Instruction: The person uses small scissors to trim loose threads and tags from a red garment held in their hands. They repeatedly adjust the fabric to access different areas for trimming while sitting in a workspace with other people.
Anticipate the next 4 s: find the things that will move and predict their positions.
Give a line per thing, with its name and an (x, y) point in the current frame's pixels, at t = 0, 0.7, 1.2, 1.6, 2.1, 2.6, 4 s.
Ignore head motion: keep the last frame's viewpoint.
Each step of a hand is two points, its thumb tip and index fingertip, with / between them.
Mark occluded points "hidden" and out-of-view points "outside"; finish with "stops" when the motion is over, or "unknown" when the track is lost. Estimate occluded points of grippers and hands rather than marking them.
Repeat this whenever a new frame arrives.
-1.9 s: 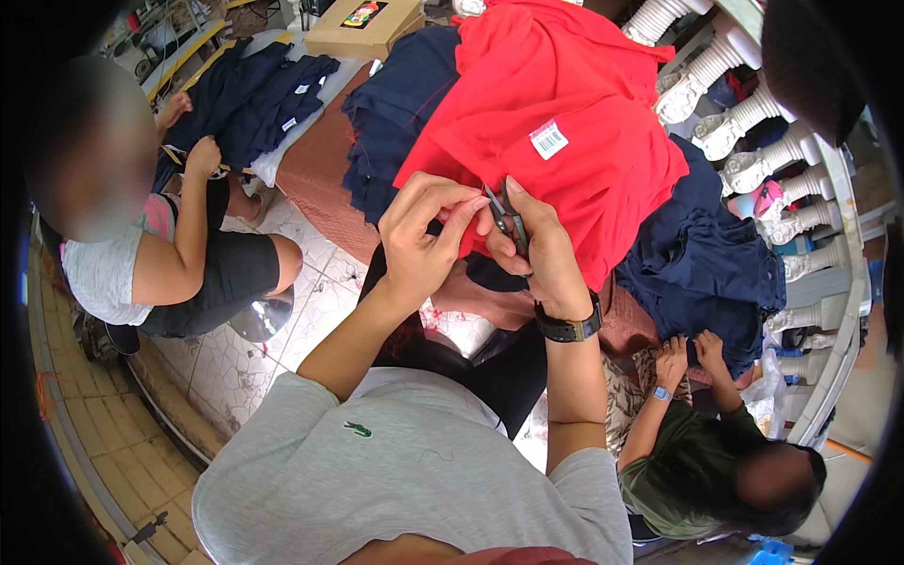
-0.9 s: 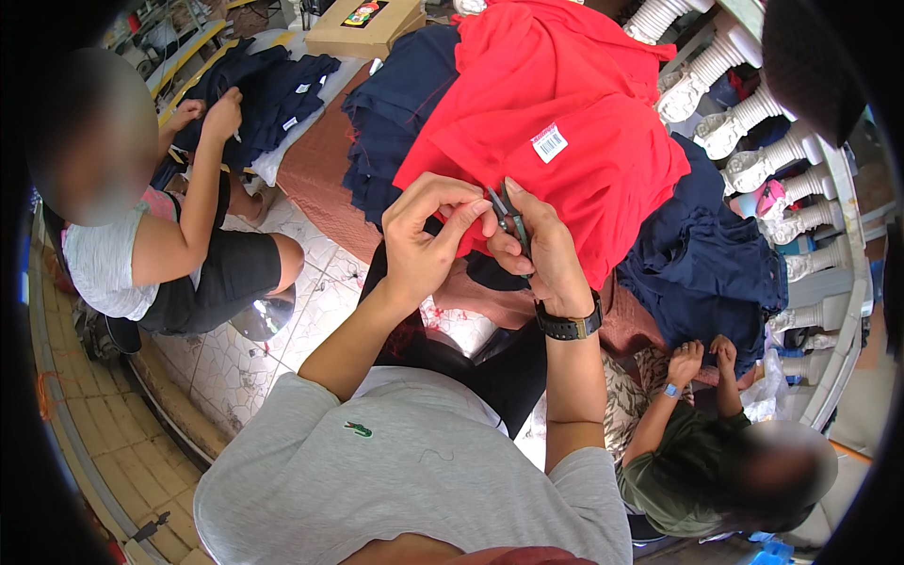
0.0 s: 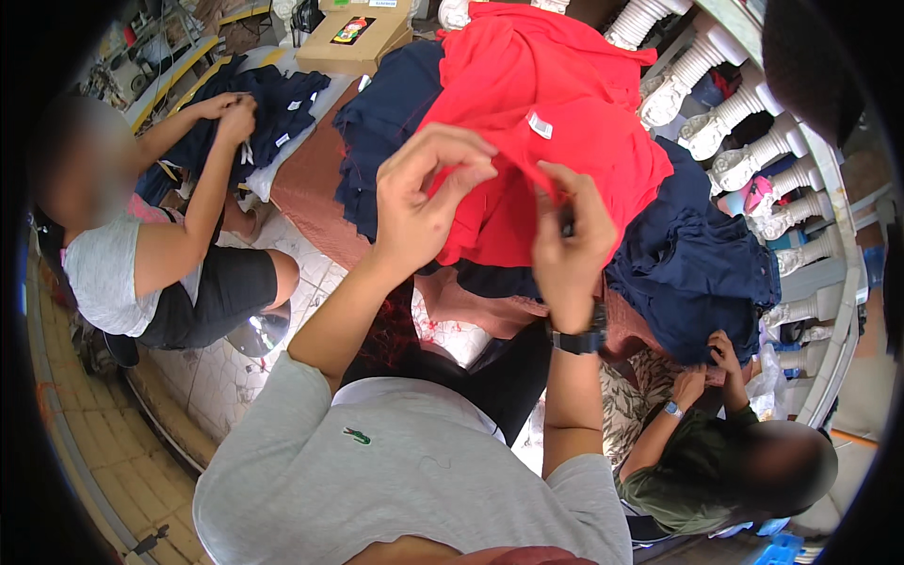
small black thread scissors: (566, 222) (530, 245) (535, 243) (549, 245) (619, 253) (633, 252) (588, 193)
red T-shirt: (537, 155) (541, 146) (537, 143) (540, 149) (545, 148) (554, 174) (533, 137)
left hand: (484, 167)/(481, 160) (536, 176)/(535, 177) (537, 194)/(534, 199) (494, 246)/(499, 230) (559, 212)/(576, 209) (500, 198)/(512, 145) (518, 151)/(519, 154)
right hand: (533, 195)/(544, 174) (559, 213)/(505, 227) (561, 199)/(523, 225) (571, 205)/(538, 242) (592, 240)/(593, 222) (594, 230)/(624, 209) (556, 174)/(549, 171)

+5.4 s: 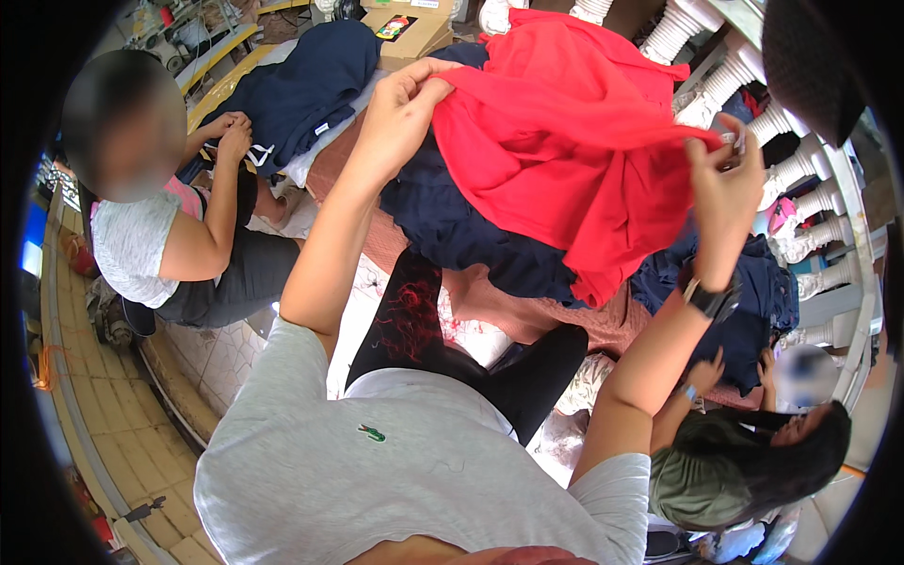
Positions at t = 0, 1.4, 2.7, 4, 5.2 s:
small black thread scissors: (733, 153) (518, 143) (505, 142) (674, 291) (606, 266)
red T-shirt: (565, 155) (565, 135) (563, 121) (579, 175) (593, 166)
left hand: (445, 79)/(460, 74) (470, 141)/(469, 145) (466, 138)/(480, 145) (493, 279)/(495, 279) (563, 225)/(560, 200)
right hand: (698, 144)/(718, 123) (501, 150)/(511, 129) (498, 144)/(500, 139) (662, 261)/(678, 244) (590, 239)/(593, 256)

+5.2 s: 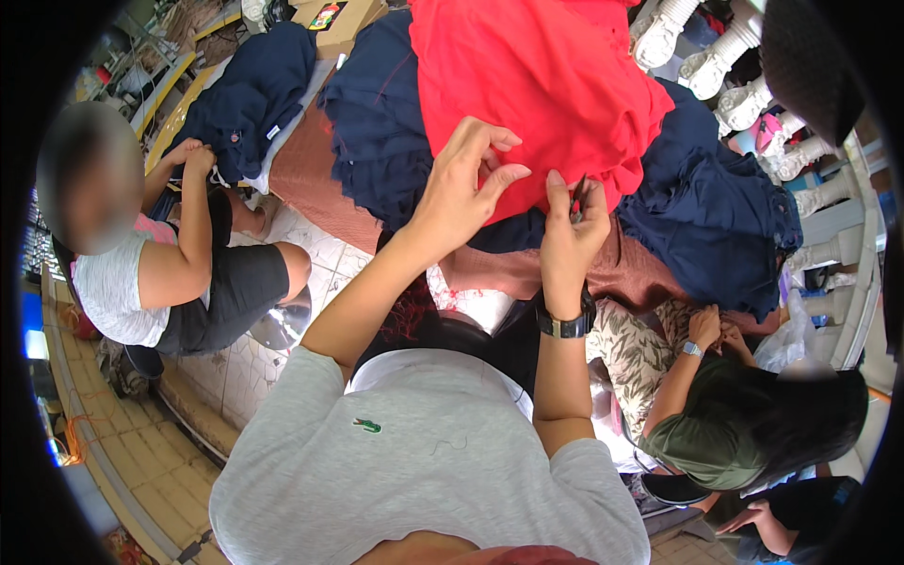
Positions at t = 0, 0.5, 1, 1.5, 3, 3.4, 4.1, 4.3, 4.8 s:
small black thread scissors: (578, 202) (592, 209) (594, 214) (596, 218) (512, 206) (513, 198) (609, 217) (594, 202) (569, 79)
red T-shirt: (540, 99) (541, 102) (538, 104) (537, 106) (528, 101) (529, 100) (529, 106) (528, 99) (511, 96)
left hand: (520, 167)/(511, 141) (496, 150)/(493, 155) (520, 170)/(516, 170) (506, 166)/(518, 172) (476, 175)/(481, 181) (481, 184)/(486, 187) (458, 273)/(463, 241) (515, 220)/(497, 188) (393, 108)/(414, 100)
right hand: (554, 176)/(562, 193) (576, 181)/(583, 205) (577, 185)/(588, 211) (573, 192)/(580, 207) (528, 177)/(490, 205) (529, 164)/(497, 188) (590, 192)/(584, 216) (557, 172)/(574, 186) (539, 72)/(540, 24)

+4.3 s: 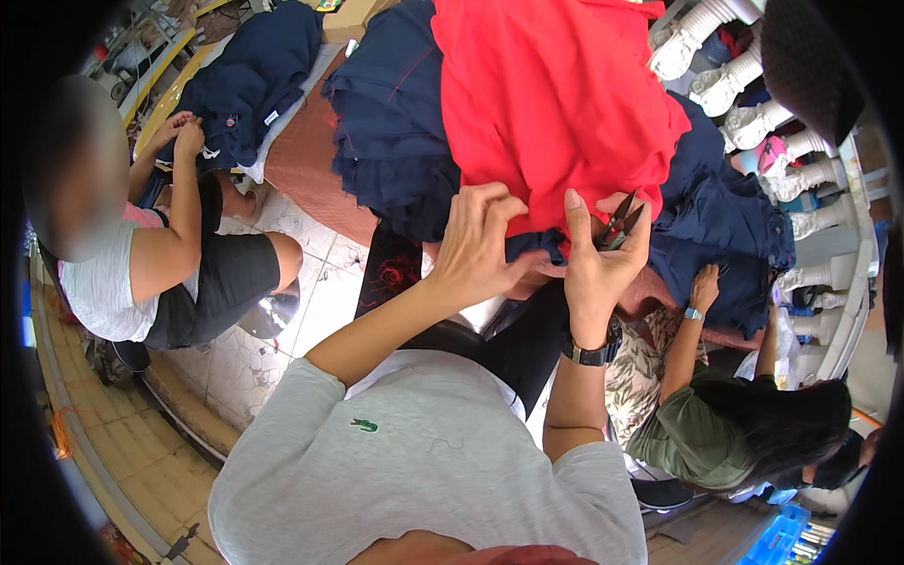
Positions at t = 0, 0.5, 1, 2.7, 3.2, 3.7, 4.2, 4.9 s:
small black thread scissors: (616, 229) (606, 100) (681, 201) (682, 347) (649, 83) (434, 18) (665, 21) (661, 48)
red T-shirt: (558, 113) (545, 111) (555, 109) (520, 149) (524, 121) (539, 118) (501, 120) (551, 136)
left hand: (530, 235)/(516, 203) (415, 110)/(438, 103) (416, 140)/(412, 133) (222, 183)/(217, 172) (413, 279)/(450, 285) (464, 263)/(456, 223) (310, 168)/(313, 137) (334, 182)/(334, 159)
right hand: (582, 194)/(598, 211) (576, 88)/(584, 38) (648, 180)/(697, 169) (674, 317)/(685, 326) (611, 67)/(612, 58) (466, 19)/(453, 18) (650, 18)/outside (651, 42)/(640, 21)

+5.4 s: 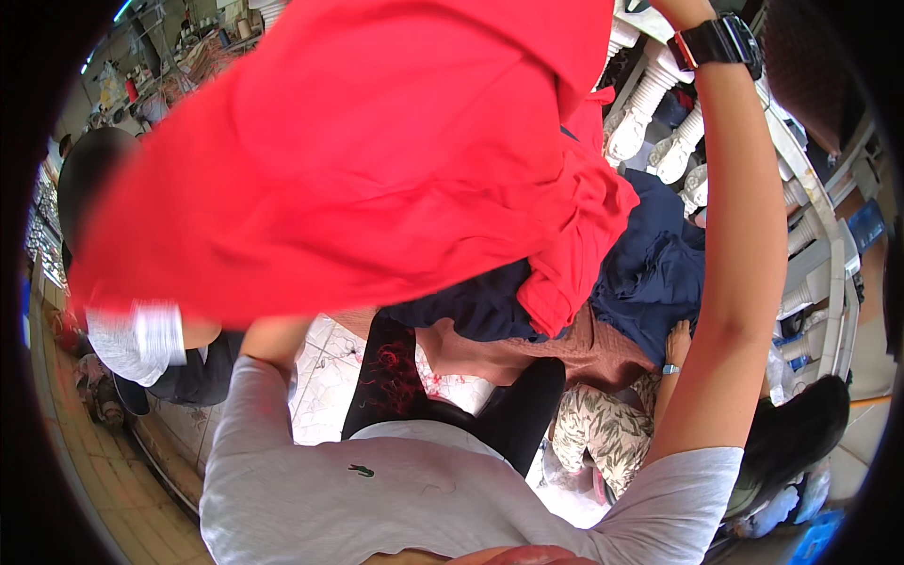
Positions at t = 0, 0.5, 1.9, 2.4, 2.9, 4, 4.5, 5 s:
small black thread scissors: hidden hidden hidden hidden (617, 183) hidden (631, 154) hidden
red T-shirt: (381, 162) (479, 159) (517, 116) (456, 160) (472, 219) (493, 208) (481, 201) (536, 82)
left hand: (341, 132)/(361, 118) (283, 35)/(316, 24) outside outside (393, 201)/(398, 182) (387, 106)/(378, 121) (381, 113)/(373, 112) outside
right hand: outside (745, 5)/(745, 2) (760, 53)/(765, 50) (727, 28)/(735, 32) (593, 177)/(606, 173) (611, 139)/(620, 153) (627, 161)/(624, 162) (704, 48)/(715, 53)

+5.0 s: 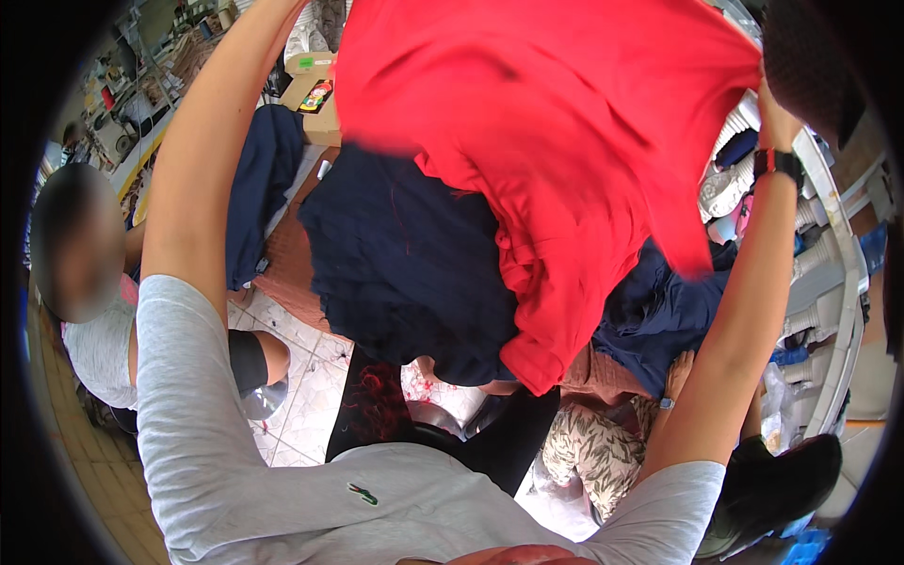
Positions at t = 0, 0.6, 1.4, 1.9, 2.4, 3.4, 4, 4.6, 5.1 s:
small black thread scissors: hidden hidden (603, 282) (499, 338) (623, 358) (592, 332) (564, 342) (537, 351) (596, 337)
red T-shirt: (544, 78) (543, 121) stops
red T-shirt: (551, 275) (563, 229) (498, 191) (517, 202) (494, 177) (497, 179) (496, 186) stops
left hand: outside (532, 265)/(525, 231) (376, 206)/(371, 201) (418, 250)/(416, 201) (283, 168)/(269, 143) (552, 321)/(555, 300) (533, 306)/(524, 308) (535, 325)/(527, 322) (541, 334)/(542, 309)
right hand: (750, 55)/(760, 62) (572, 297)/(602, 276) (576, 290)/(588, 266) (456, 319)/(470, 298) (592, 329)/(606, 316) (565, 306)/(571, 310) (568, 337)/(548, 344) (550, 317)/(530, 348) (563, 311)/(574, 325)

